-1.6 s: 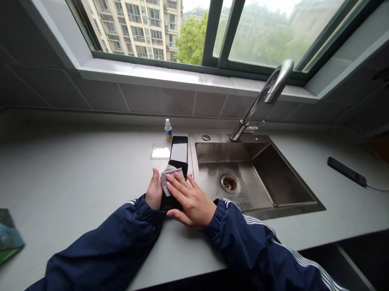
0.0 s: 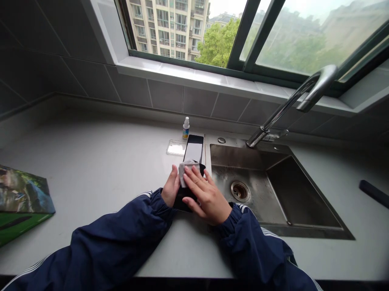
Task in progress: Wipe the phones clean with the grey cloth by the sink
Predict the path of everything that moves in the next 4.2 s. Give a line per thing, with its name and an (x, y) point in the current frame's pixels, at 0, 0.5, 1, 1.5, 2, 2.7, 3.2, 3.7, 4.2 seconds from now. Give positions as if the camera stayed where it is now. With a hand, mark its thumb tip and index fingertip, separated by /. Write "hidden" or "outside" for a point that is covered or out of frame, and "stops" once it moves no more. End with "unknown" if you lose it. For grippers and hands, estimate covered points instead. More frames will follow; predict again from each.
pink smartphone: (190, 188) (190, 185) (189, 187) (181, 178) (179, 175) (184, 173) (191, 190) (192, 194) (192, 198)
grey cleaning cloth: (189, 174) (186, 176) (196, 168) (184, 184) (175, 191) (179, 179) (199, 165) (209, 171) (204, 168)
left hand: (175, 164)/(197, 163) (176, 164)/(195, 163) (176, 162)/(197, 160) (163, 159)/(191, 163) (170, 164)/(189, 160) (176, 166)/(195, 165) (196, 183)/(203, 166) (193, 183)/(206, 171) (189, 174)/(209, 180)
right hand: (186, 198)/(185, 174) (184, 201)/(182, 175) (189, 193)/(188, 170) (185, 204)/(180, 185) (177, 221)/(172, 199) (177, 215)/(175, 185) (196, 192)/(198, 168) (217, 182)/(209, 171) (215, 181)/(205, 169)

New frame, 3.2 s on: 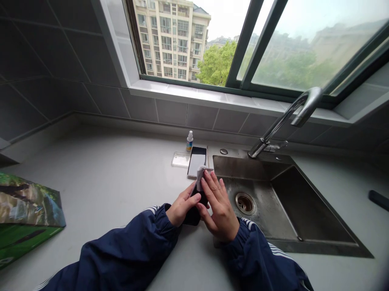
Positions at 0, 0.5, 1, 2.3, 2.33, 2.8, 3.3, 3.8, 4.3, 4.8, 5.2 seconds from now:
pink smartphone: (197, 202) (198, 206) (197, 210) hidden hidden (192, 194) (193, 198) (194, 200) (195, 201) (185, 190) (188, 190)
grey cleaning cloth: (204, 177) (213, 183) (209, 180) (185, 183) (185, 185) (189, 185) (197, 181) (200, 179) (194, 185) (184, 201) (194, 187)
left hand: (201, 194)/(207, 178) (199, 195)/(210, 183) (194, 186)/(214, 191) unknown
right hand: (201, 204)/(203, 180) (222, 193)/(213, 183) (220, 193)/(210, 181) (185, 207)/(179, 188) (185, 209)/(179, 190) (191, 212)/(186, 189) (197, 203)/(192, 184) (200, 199)/(197, 180) (190, 210)/(189, 185) (182, 233)/(176, 212) (194, 207)/(190, 187)

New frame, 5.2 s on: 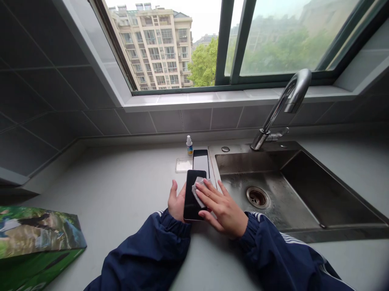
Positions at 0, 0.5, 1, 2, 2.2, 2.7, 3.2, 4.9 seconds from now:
pink smartphone: (195, 195) (192, 193) (195, 189) (191, 184) (189, 186) (195, 197) (200, 201) (203, 205)
grey cleaning cloth: (199, 191) (190, 204) (199, 199) (212, 204) (208, 208) (220, 185) (203, 190) (199, 188)
left hand: (175, 180)/(198, 176) (183, 184)/(195, 175) (184, 182)/(193, 172) (183, 179)/(189, 170) (174, 177)/(194, 171) (186, 183)/(207, 190) (193, 188)/(208, 188) (195, 193)/(200, 186)
right hand: (202, 211)/(196, 191) (197, 238)/(185, 211) (208, 210)/(195, 195) (209, 193)/(202, 192) (205, 198)/(198, 199) (227, 179)/(221, 179) (208, 204)/(199, 192) (199, 218)/(194, 193)

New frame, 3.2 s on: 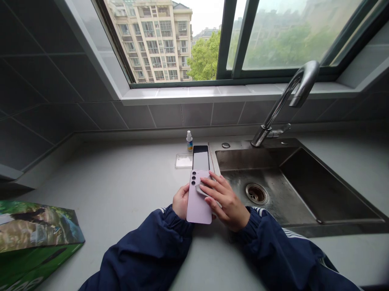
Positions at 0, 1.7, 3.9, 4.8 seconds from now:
left hand: (193, 184)/(208, 184) (195, 188)/(200, 182) unknown
right hand: (208, 199)/(200, 187) (200, 214)/(194, 188) (207, 203)/(200, 196) (218, 190)/(219, 197)

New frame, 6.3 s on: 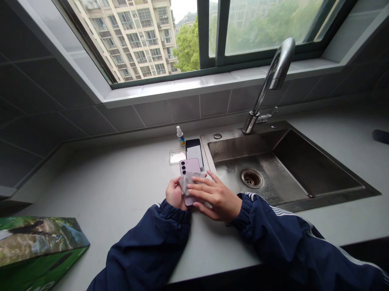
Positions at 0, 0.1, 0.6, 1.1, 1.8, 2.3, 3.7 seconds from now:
pink smartphone: (191, 183) (192, 183) (193, 184) (194, 184) (195, 183) (198, 190) (198, 188)
grey cleaning cloth: (193, 184) (191, 193) (194, 178) (195, 171) (195, 166) (200, 162) (202, 164)
left hand: (182, 176)/(196, 170) (182, 176)/(199, 172) (182, 176)/(196, 171) (181, 171)/(197, 168) (184, 176)/(197, 170) (196, 181)/(206, 178) (195, 181)/(204, 172)
right hand: (197, 204)/(188, 192) (196, 210)/(186, 201) (196, 203)/(188, 185) (197, 197)/(191, 180) (198, 192)/(193, 172) (205, 188)/(199, 169) (207, 180)/(201, 163)

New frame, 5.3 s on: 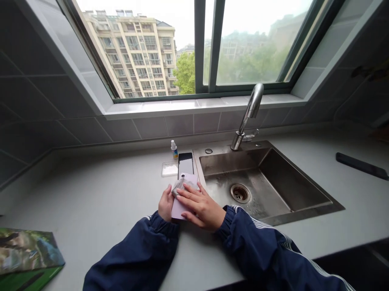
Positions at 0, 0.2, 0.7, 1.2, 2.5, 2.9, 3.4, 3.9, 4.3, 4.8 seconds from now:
pink smartphone: (185, 196) (184, 197) (187, 174) (193, 169) (179, 190) (183, 189) (184, 184) (182, 182) stops
grey cleaning cloth: (181, 188) (181, 190) hidden hidden (181, 187) (184, 183) (185, 182) (183, 176) stops
left hand: (174, 184)/(188, 183) (173, 181)/(190, 182) (188, 164)/(198, 168) (194, 181)/(187, 189) (177, 185)/(171, 166) (181, 190)/(183, 181) (179, 188)/(182, 179) stops
right hand: (183, 215)/(177, 197) (182, 236)/(176, 200) (189, 189)/(176, 177) (196, 180)/(186, 172) (189, 198)/(186, 199) (191, 193)/(186, 185) (178, 222)/(177, 194) (184, 219)/(180, 189) (187, 206)/(183, 183) (196, 191)/(189, 176)

